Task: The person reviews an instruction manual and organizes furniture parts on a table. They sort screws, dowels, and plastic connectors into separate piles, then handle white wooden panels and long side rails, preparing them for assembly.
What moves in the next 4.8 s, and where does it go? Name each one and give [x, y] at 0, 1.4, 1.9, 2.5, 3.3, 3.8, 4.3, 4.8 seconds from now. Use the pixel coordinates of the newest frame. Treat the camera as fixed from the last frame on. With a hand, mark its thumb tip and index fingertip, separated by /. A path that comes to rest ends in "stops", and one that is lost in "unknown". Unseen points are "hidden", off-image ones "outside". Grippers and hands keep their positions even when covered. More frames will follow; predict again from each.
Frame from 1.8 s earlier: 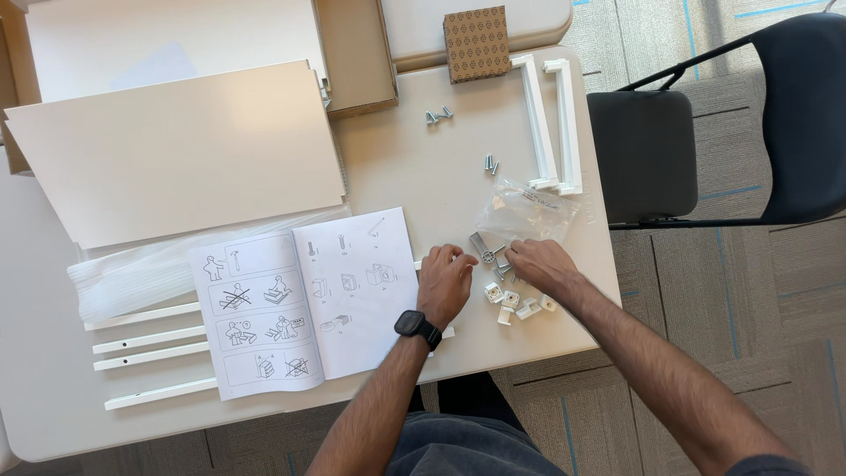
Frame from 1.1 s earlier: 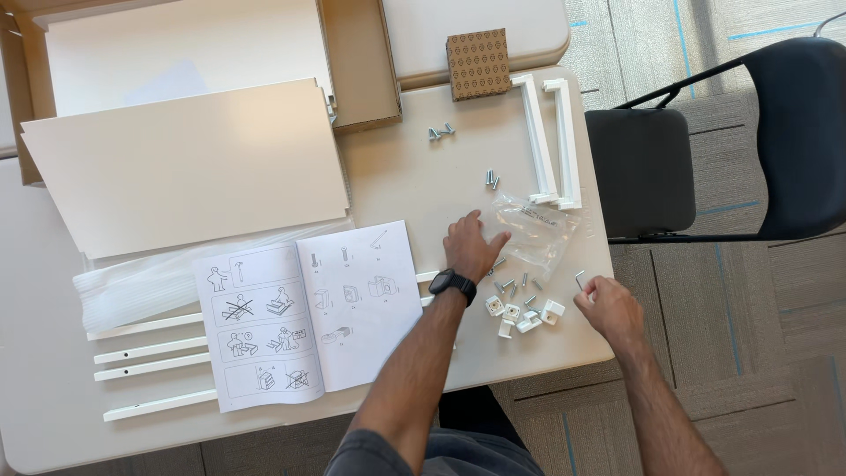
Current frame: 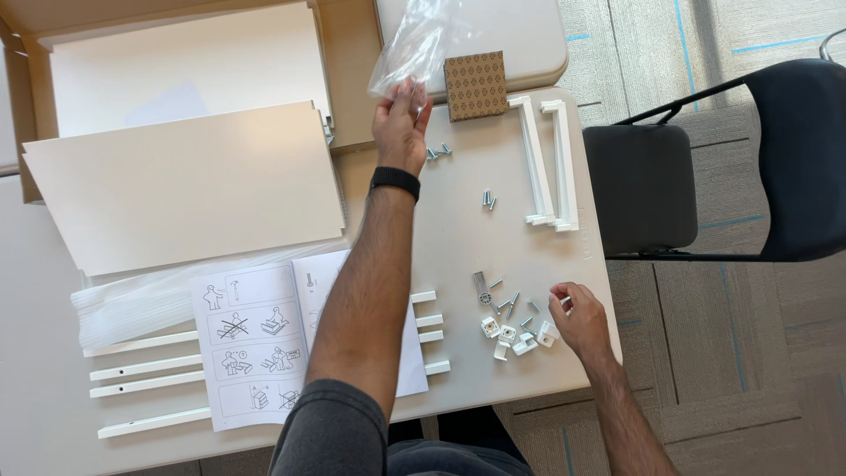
clear plastic bag: [416, 46] [422, 66] stops
white plastic connector block: [525, 345] [525, 345] [523, 340] [515, 331] [493, 315] [470, 305] [466, 309] [419, 280]
left hand: [408, 83]/[399, 86] [497, 305]/[505, 298] [488, 312]/[492, 307] [515, 343]/[512, 330] [508, 329]/[499, 311] [476, 316]/[470, 306] [469, 316]/[468, 312] [414, 284]/[415, 276]
right hand: [554, 298]/[554, 294] [550, 333]/[546, 321] [523, 354]/[530, 345] [519, 336]/[521, 330] [503, 321]/[508, 310] [479, 309]/[483, 300] [489, 301]/[494, 296] [549, 288]/[551, 278]

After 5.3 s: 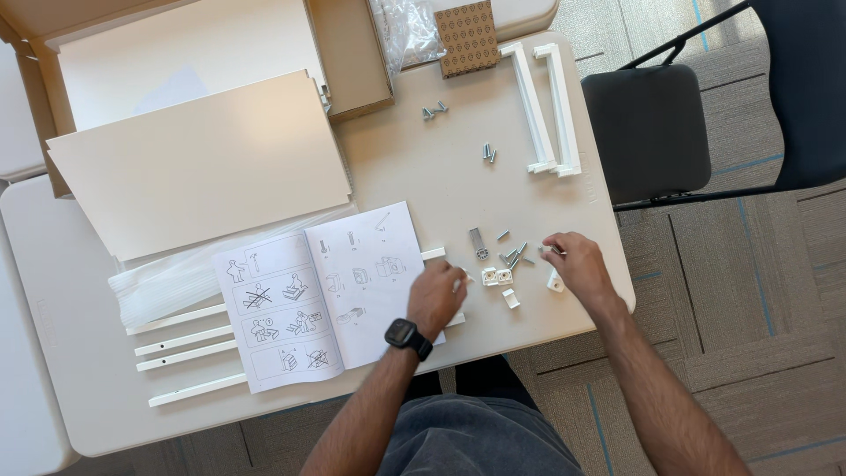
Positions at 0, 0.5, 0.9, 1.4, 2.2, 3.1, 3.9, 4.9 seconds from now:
white plastic connector block: [464, 279] [477, 291] [486, 300] stops
bunch of silver screws: [514, 255] [515, 255] [517, 251] [496, 192] [492, 147] [495, 149] [498, 140] [495, 133]
left hand: [461, 282]/[459, 279] [502, 284]/[492, 281] [504, 257]/[507, 255] [485, 201]/[488, 201] [485, 167]/[483, 142] [473, 160]/[476, 153] [478, 137]/[479, 130] [488, 149]/[489, 145]
right hand: [544, 254]/[543, 242] [526, 264]/[525, 242] [511, 266]/[519, 239] [492, 205]/[498, 179] [503, 164]/[489, 129] [498, 117]/[499, 112] [510, 131]/[505, 128] [511, 139]/[508, 132]

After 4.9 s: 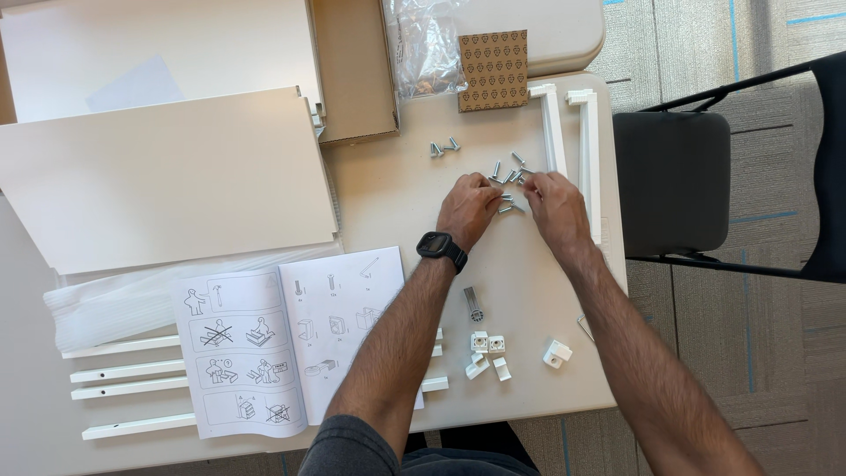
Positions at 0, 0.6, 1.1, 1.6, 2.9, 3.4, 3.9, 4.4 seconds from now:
grey plastic wall bracket: [473, 304] [473, 304] [480, 296] [520, 286] [534, 362] [560, 379] [570, 369] hidden
left hand: [500, 200]/[502, 194] [466, 224]/[468, 212] [411, 357]/[414, 343] [326, 408]/[329, 394] [333, 418]/[339, 406] [349, 417]/[356, 405] [352, 415]/[357, 403] [362, 413]/[367, 401]
right hand: [528, 194]/[525, 186] [506, 218]/[509, 207] [477, 313]/[485, 299] [510, 303]/[526, 276] [543, 377]/[547, 364] [562, 389]/[566, 370] [566, 369]/[579, 352] [536, 352]/[561, 344]

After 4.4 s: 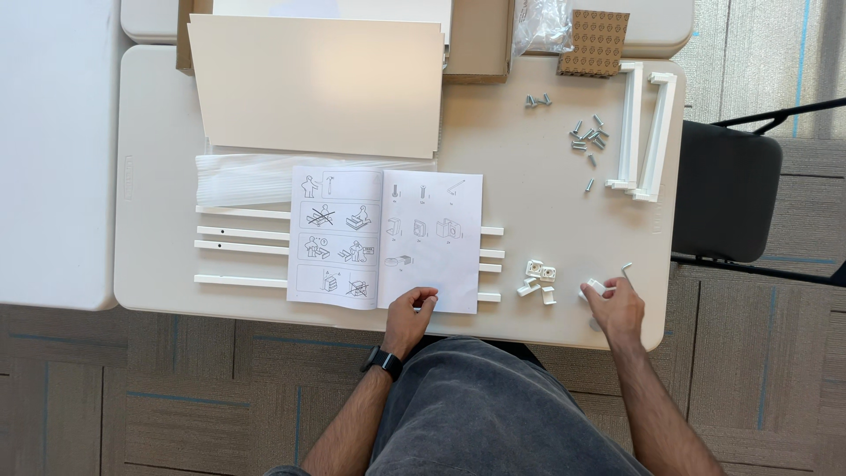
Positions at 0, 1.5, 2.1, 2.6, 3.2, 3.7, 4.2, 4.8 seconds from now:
white U-shaped plastic clip: [549, 295] [549, 295] [578, 288] [571, 282] [437, 262] [411, 269] [379, 280] [383, 280]
white plastic connector block: [594, 288] [589, 270] stops
white plastic connector block: [527, 287] [534, 288] hidden hidden [524, 293] [541, 290] [538, 291] [545, 295]
left hand: [431, 298]/[435, 292] [531, 295]/[525, 287] [543, 289]/[524, 279] [575, 294]/[574, 275] [455, 275]/[448, 272] [403, 268]/[418, 279] [379, 286]/[392, 280] [386, 287]/[399, 277]
right hand: [585, 286]/[607, 287] [566, 288]/[571, 280] [575, 294]/[573, 294] [590, 278]/[583, 277] [518, 303]/[526, 283] [535, 297]/[544, 294] [536, 295]/[546, 290] [540, 295]/[553, 297]

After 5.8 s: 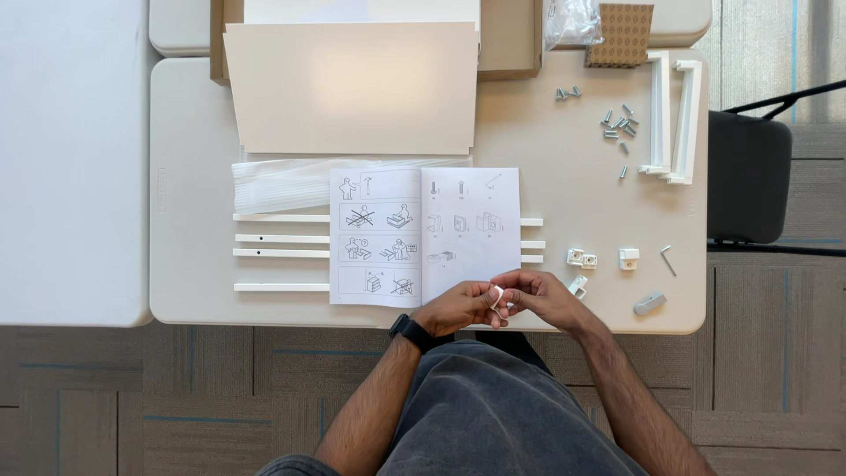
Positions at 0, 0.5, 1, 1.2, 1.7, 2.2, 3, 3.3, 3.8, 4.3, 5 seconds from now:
white U-shaped plastic clip: [497, 296] [508, 284] [491, 263] [483, 258] [507, 252] [546, 249] [581, 225] stops
white plastic connector block: [629, 259] [629, 259] [629, 259] [629, 259] [635, 256] [630, 257] [630, 264] [643, 271] [644, 259] [636, 264] [685, 226]
white plastic connector block: [578, 286] [578, 286] [578, 286] [578, 286] [578, 286] [578, 286] [578, 286] [578, 286] [571, 290] [618, 262] [669, 222]
left hand: [501, 287]/[508, 302] [511, 276]/[512, 280] [478, 266]/[495, 256] [475, 261]/[487, 251] [495, 250]/[507, 247] [536, 255]/[541, 245] [572, 231]/[575, 222] [571, 240]/[575, 222] [582, 299]/[564, 291] [631, 272]/[612, 264] [602, 251]/[601, 244]
right hand: [501, 291]/[492, 282] [511, 275]/[504, 269] [592, 269]/[589, 260] [654, 266]/[651, 257] [626, 266]/[636, 249] [622, 268]/[628, 253] [618, 270]/[626, 259] [632, 274]/[640, 264] [639, 271]/[655, 254] [635, 275]/[632, 260] [664, 235]/[688, 220]

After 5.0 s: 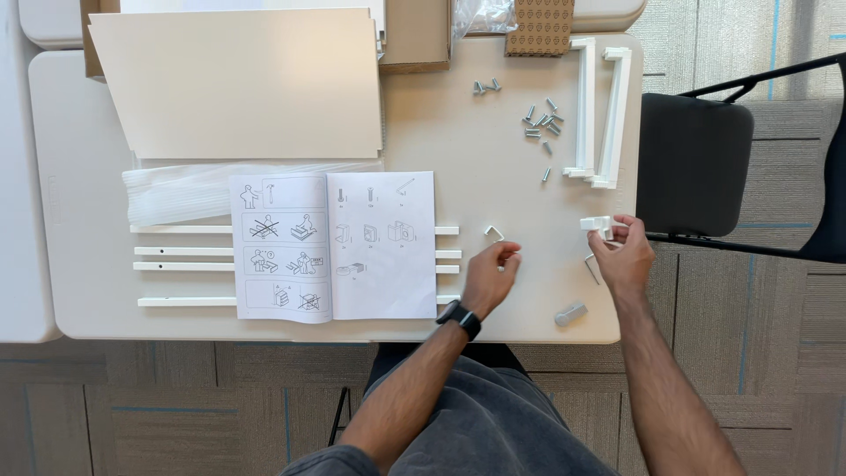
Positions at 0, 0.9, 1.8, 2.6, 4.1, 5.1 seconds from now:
pair of white plastic connector blocks: hidden [505, 260] [558, 222] stops
small patterned cardboard box: [541, 28] [541, 28] [541, 28] outside [540, 11] [540, 11]
open instruction manual: [332, 246] [332, 246] [332, 246] [332, 246] [336, 244] [247, 250]
short white side rail with end brackets: [615, 118] [615, 118] [619, 108] [596, 125] stops
left hand: [520, 257]/[521, 248] [458, 270]/[462, 263] [416, 280]/[422, 270] [405, 296]/[410, 289] [324, 302]/[326, 308] [227, 304]/[225, 289]
right hand: [586, 239]/[612, 223] [506, 274]/[498, 263] [602, 159]/[624, 146] [537, 46]/outside [416, 277]/[453, 252] [359, 277]/[364, 260]

